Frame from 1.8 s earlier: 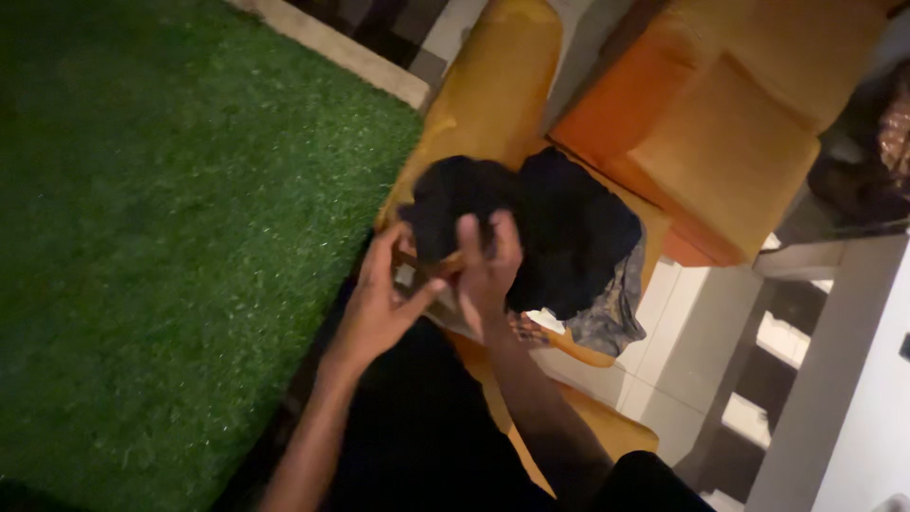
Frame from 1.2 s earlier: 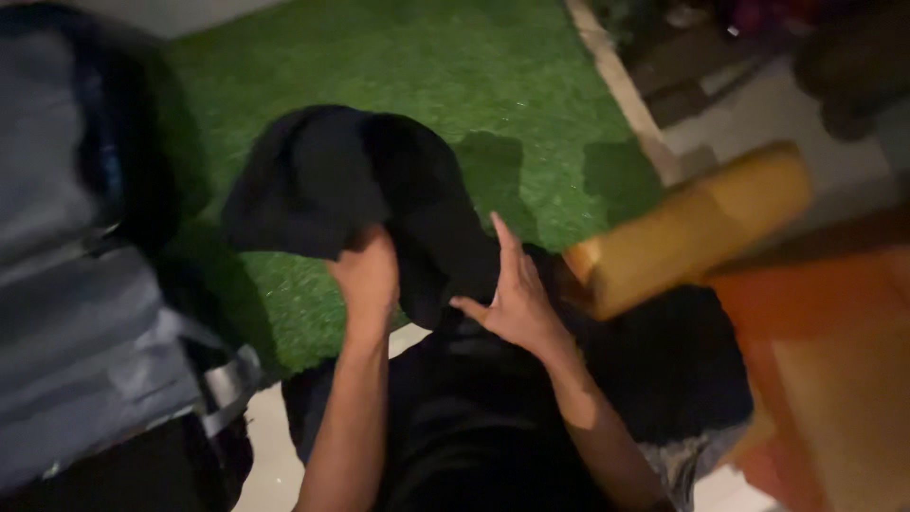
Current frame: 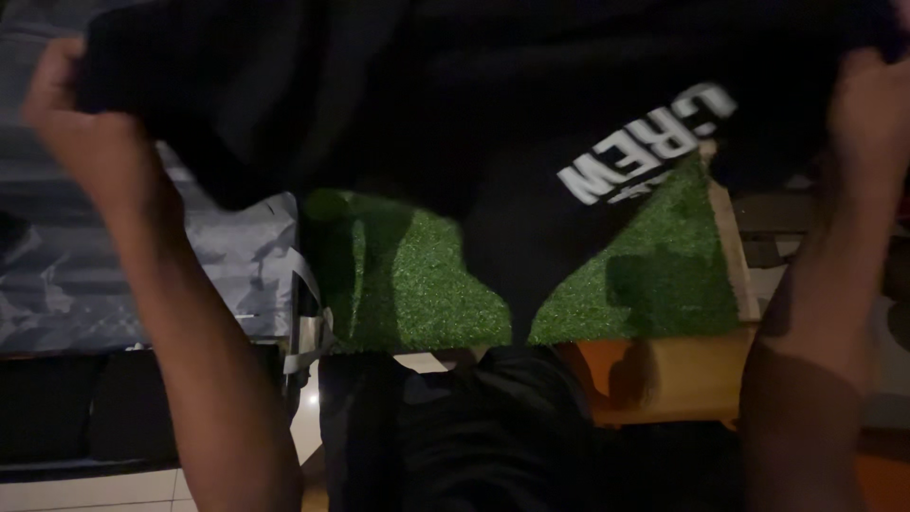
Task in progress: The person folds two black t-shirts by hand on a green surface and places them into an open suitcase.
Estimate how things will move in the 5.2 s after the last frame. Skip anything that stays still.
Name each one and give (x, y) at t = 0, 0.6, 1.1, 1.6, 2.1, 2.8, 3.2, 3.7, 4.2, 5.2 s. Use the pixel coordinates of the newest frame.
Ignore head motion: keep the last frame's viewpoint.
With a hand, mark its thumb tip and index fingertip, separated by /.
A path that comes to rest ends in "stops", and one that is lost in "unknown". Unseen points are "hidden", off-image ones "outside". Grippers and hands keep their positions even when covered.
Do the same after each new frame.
black t-shirt with white CREW print: (483, 107) (510, 225) (528, 170) (522, 155) (513, 167) (510, 135) (510, 135) (510, 135) (531, 167) outside
left hand: (125, 50)/(130, 60) (280, 221)/(256, 227) (322, 136)/(346, 140) (423, 235)/(373, 205) (472, 287)/(463, 256) (457, 280)/(453, 248) (457, 280)/(453, 249) (451, 280)/(447, 244) (410, 263)/(412, 235) outside

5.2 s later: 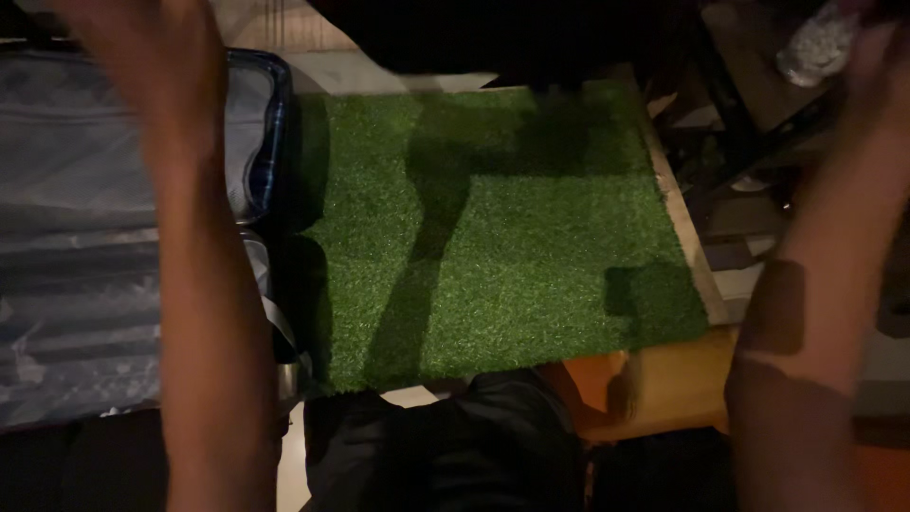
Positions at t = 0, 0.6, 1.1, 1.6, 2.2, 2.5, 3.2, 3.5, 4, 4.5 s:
black t-shirt with white CREW print: (483, 31) (493, 230) (516, 247) (494, 216) (502, 193) (470, 165) (459, 162) (451, 178) (494, 171) (532, 167)
left hand: outside (351, 348)/(364, 327) (326, 312)/(348, 292) (359, 277)/(330, 279) (253, 155)/(250, 162) (186, 105)/(153, 86) (121, 56)/(119, 35) (99, 65)/(104, 37) (170, 83)/(169, 55) (164, 81)/(166, 80)
right hand: outside (693, 337)/(681, 313) (751, 327)/(731, 291) (631, 255)/(649, 242) (764, 177)/(761, 173) (726, 215)/(766, 218) (874, 106)/(864, 105) (856, 126)/(864, 103) outside outside

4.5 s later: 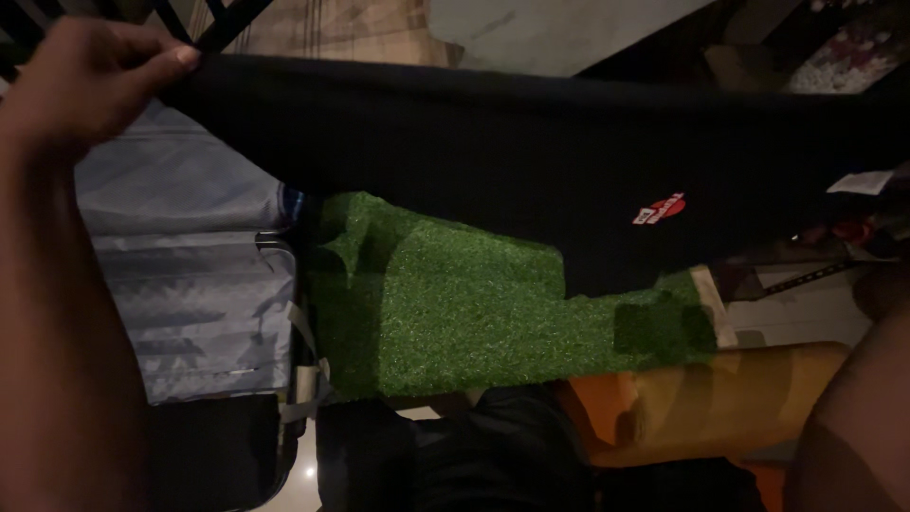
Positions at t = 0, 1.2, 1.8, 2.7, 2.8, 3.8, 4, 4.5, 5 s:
black t-shirt with white CREW print: (526, 156) (509, 37) (518, 202) (539, 246) (539, 246) (533, 233) stops
left hand: (182, 64)/(184, 65) (187, 20)/(195, 29) (346, 289)/(354, 279) (381, 282)/(382, 262) (382, 278)/(383, 260) (359, 268)/(342, 269) (354, 269)/(343, 275) (401, 273)/(381, 248) (438, 297)/(430, 261)
right hand: (891, 113)/(888, 101) (846, 55)/(843, 73) (723, 268)/(714, 263) (522, 273)/(526, 263) (524, 271)/(528, 267) (535, 268)/(543, 252) (598, 265)/(618, 243) (635, 261)/(661, 239) (605, 266)/(625, 235)

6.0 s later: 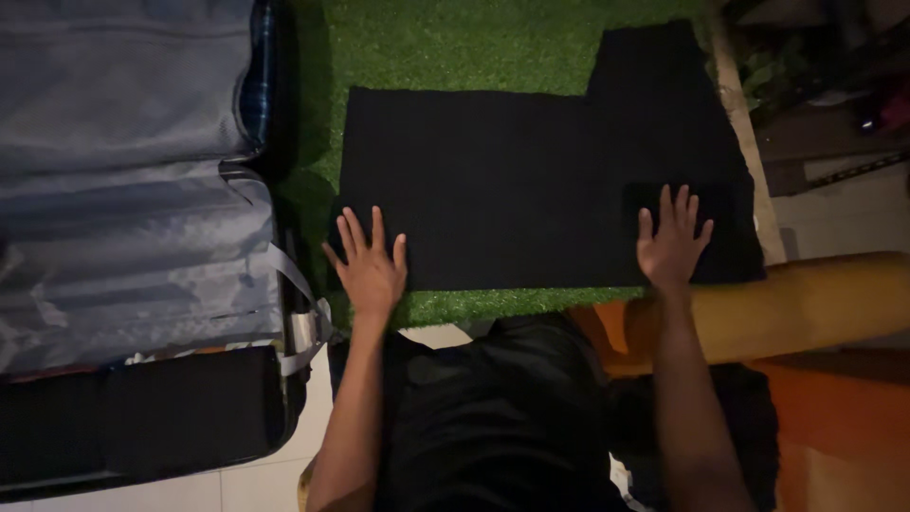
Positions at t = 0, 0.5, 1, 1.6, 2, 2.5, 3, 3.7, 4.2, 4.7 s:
black t-shirt with white CREW print: (547, 185) (547, 185) (547, 185) (563, 195) (557, 193) (558, 207) (546, 200) (551, 191) (551, 191) (541, 191)
left hand: (407, 238)/(380, 208) (465, 238)/(442, 202) (619, 184)/(594, 161) (665, 211)/(674, 203) (635, 248)/(664, 230) (632, 258)/(653, 241) (624, 270)/(643, 257) (601, 286)/(609, 248) (430, 245)/(414, 208) (345, 204)/(322, 201)
right hand: (644, 210)/(669, 189) (643, 216)/(668, 192) (647, 225)/(667, 201) (641, 228)/(666, 206) (651, 236)/(660, 219) (720, 217)/(748, 206) (719, 241)/(723, 232) (640, 225)/(678, 198) (635, 226)/(677, 200) (627, 229)/(667, 207)

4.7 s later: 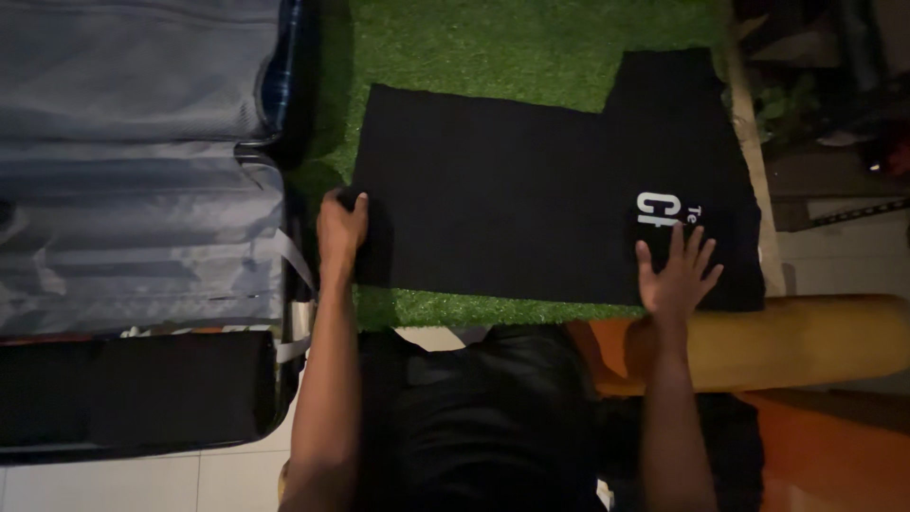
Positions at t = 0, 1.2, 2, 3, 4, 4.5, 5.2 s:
black t-shirt with white CREW print: (557, 199) (539, 202) (547, 213) (543, 218) (552, 228) (559, 227) (563, 230)
left hand: (360, 197)/(337, 192) (440, 154)/(426, 123) (449, 195)/(450, 169) (430, 194)/(417, 171) (427, 195)/(422, 174) (398, 193)/(403, 174) (365, 197)/(373, 185)
right hand: (640, 244)/(682, 224) (634, 241)/(671, 223) (637, 245)/(672, 225) (654, 137)/(657, 128) (672, 246)/(675, 231) (676, 286)/(689, 256) (686, 316)/(689, 280)

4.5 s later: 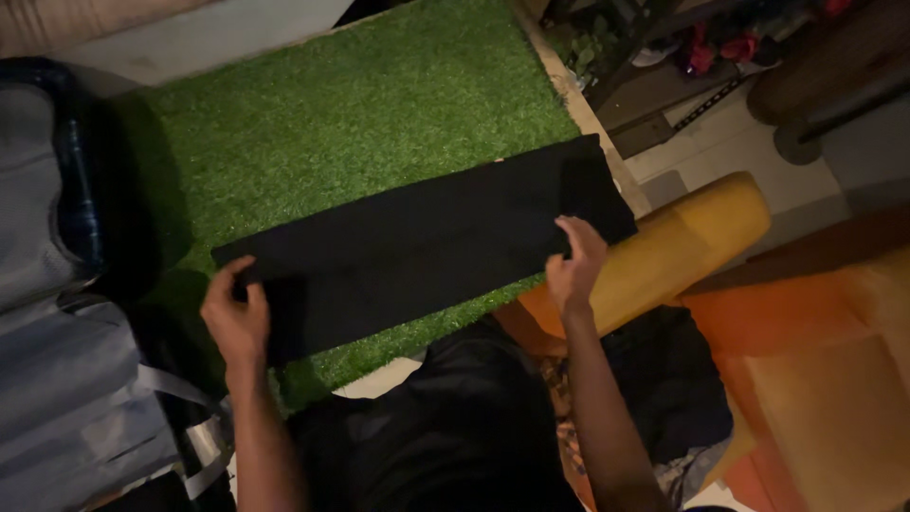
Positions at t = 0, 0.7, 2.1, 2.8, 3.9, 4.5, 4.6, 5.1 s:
black t-shirt with white CREW print: (427, 245) (431, 246) (428, 247) (422, 263) stops
left hand: (253, 279)/(249, 257) (220, 296)/(223, 281) (274, 315)/(260, 289) (542, 234)/(538, 225) (498, 218)/(492, 189) (441, 251)/(427, 218) (417, 262)/(401, 228) (249, 295)/(196, 287)
right hand: (562, 250)/(559, 219) (581, 274)/(569, 241) (601, 249)/(598, 241) (586, 228)/(595, 228) (535, 170)/(544, 149) (516, 194)/(530, 161) (507, 212)/(517, 177) (480, 240)/(493, 200)

